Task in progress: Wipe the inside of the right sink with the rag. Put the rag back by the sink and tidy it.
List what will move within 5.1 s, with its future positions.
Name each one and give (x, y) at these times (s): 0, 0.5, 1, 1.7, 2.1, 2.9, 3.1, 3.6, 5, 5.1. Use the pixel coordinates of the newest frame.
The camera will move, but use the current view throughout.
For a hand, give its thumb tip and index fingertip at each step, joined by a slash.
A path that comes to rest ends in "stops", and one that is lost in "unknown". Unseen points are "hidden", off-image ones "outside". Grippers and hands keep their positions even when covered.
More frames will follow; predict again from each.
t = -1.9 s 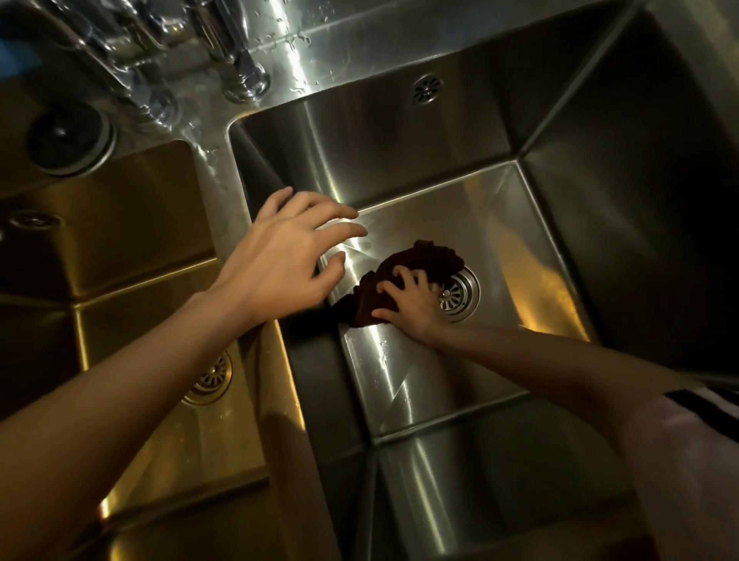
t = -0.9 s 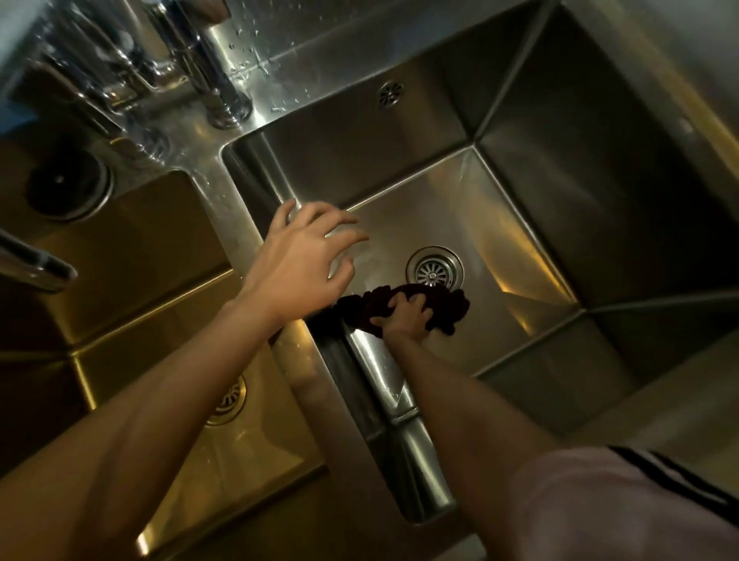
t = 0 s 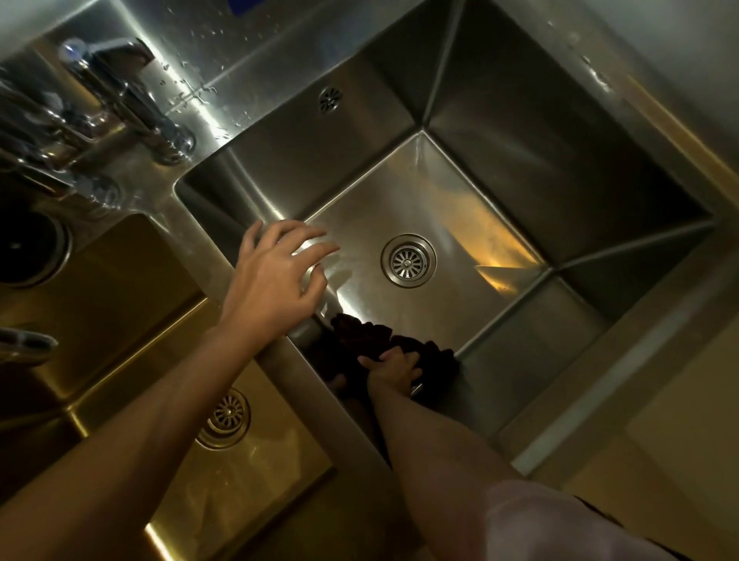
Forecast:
dark brown rag: (390, 347) (403, 318) (404, 316) (428, 304) (472, 264) (402, 186) (385, 196) (374, 235) outside outside
left hand: (321, 265)/(333, 247) (323, 264)/(334, 246) (321, 264)/(333, 247) (322, 269)/(336, 250) (319, 270)/(335, 249) (323, 265)/(329, 237) (323, 268)/(326, 240) (322, 267)/(321, 243) outside/(27, 538) outside
right hand: (362, 359)/(378, 361) (375, 314)/(398, 317) (384, 318)/(402, 305) (412, 301)/(432, 304) (461, 258)/(478, 257) (402, 183)/(410, 171) (384, 194)/(389, 183) (370, 223)/(369, 210) (249, 529)/outside outside

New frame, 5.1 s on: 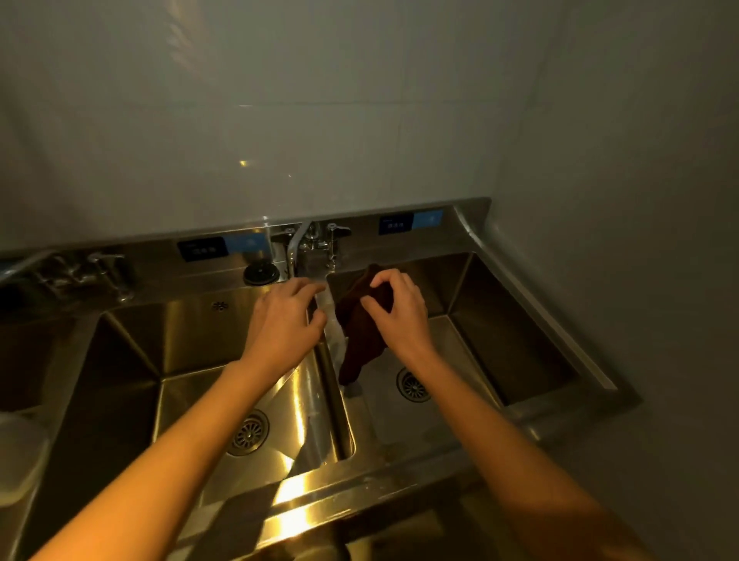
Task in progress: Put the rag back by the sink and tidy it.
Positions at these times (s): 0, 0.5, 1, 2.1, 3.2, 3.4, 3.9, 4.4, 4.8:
dark brown rag: (363, 322) (346, 394) (245, 459) (1, 454) outside outside outside outside outside
white spray bottle: (16, 457) (16, 457) (16, 457) (16, 457) outside outside outside outside outside
left hand: (323, 309)/(322, 279) (288, 408)/(278, 372) (156, 499)/(133, 455) outside outside outside outside outside outside
right hand: (362, 297)/(369, 285) (341, 365)/(346, 351) (229, 418)/(232, 403) (4, 417)/outside outside outside outside outside outside

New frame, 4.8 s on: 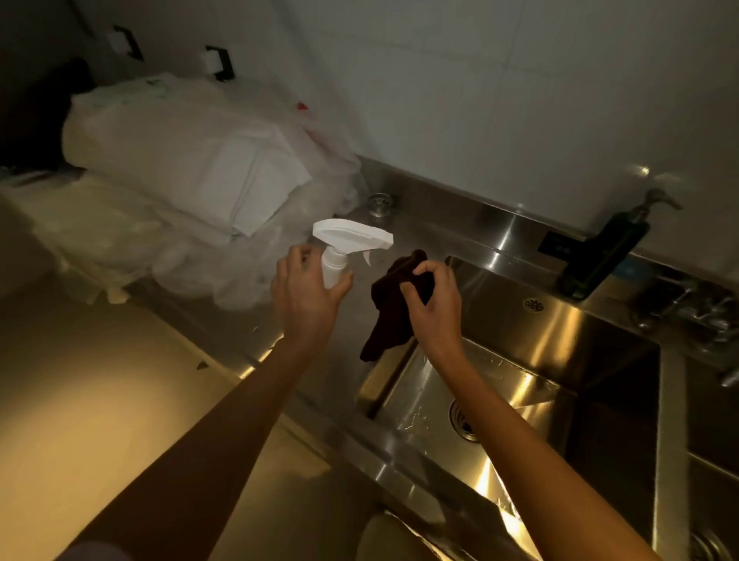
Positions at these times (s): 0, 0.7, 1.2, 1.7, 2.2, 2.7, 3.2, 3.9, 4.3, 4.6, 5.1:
dark brown rag: (394, 304) (393, 273) (348, 277) (353, 259) (358, 254) (361, 253) (359, 254) (353, 251) (345, 257) (348, 267) (420, 293)
white spray bottle: (334, 271) (356, 228) (339, 229) (357, 215) (375, 216) (374, 210) (374, 215) stops
left hand: (349, 271)/(318, 251) (364, 230)/(349, 210) (342, 230)/(335, 208) (358, 215)/(354, 196) (376, 213)/(369, 199) (376, 206)/(366, 194) (377, 211)/(377, 191) (362, 220)/(373, 187) (320, 228)/(330, 194) (329, 239)/(344, 214) (433, 273)/(459, 247)
right hand: (403, 283)/(412, 270) (407, 264)/(414, 253) (364, 269)/(369, 258) (366, 251)/(372, 243) (366, 251)/(372, 243) (371, 249)/(377, 240) (367, 251)/(373, 242) (362, 246)/(369, 238) (357, 251)/(362, 240) (366, 259)/(371, 248) (441, 279)/(462, 264)

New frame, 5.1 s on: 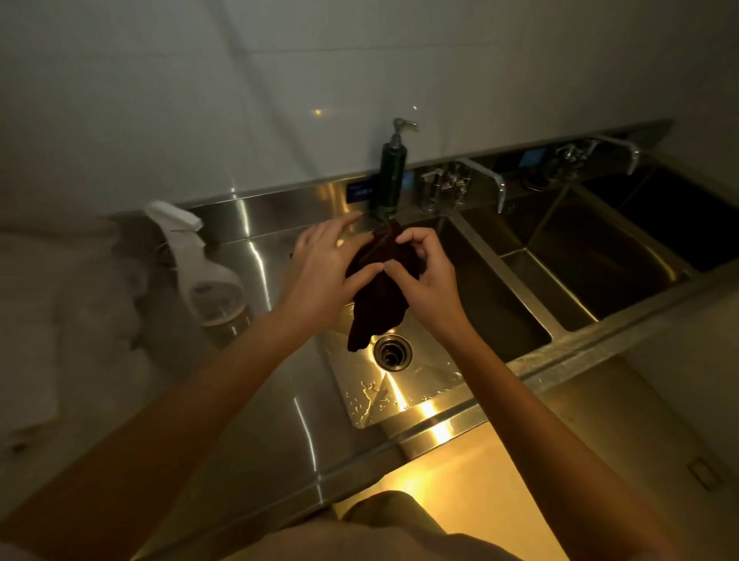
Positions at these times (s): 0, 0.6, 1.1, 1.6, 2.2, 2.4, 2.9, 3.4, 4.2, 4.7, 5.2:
dark brown rag: (378, 287) (434, 302) (427, 307) (414, 300) (405, 318) (404, 322) (394, 306) (405, 308) (415, 308) (417, 371) (430, 461)
left hand: (379, 264)/(372, 230) (435, 275)/(425, 254) (427, 289)/(429, 260) (401, 304)/(399, 268) (394, 303)/(398, 267) (393, 305)/(399, 269) (378, 322)/(376, 276) (407, 295)/(405, 268) (398, 289)/(408, 278) (401, 363)/(410, 355) (418, 503)/(430, 483)
right hand: (385, 264)/(396, 240) (430, 306)/(445, 254) (447, 282)/(444, 277) (433, 261)/(424, 238) (415, 291)/(401, 280) (415, 305)/(398, 303) (409, 278)/(403, 267) (409, 289)/(396, 261) (424, 292)/(421, 281) (433, 353)/(425, 335) (458, 484)/(448, 460)

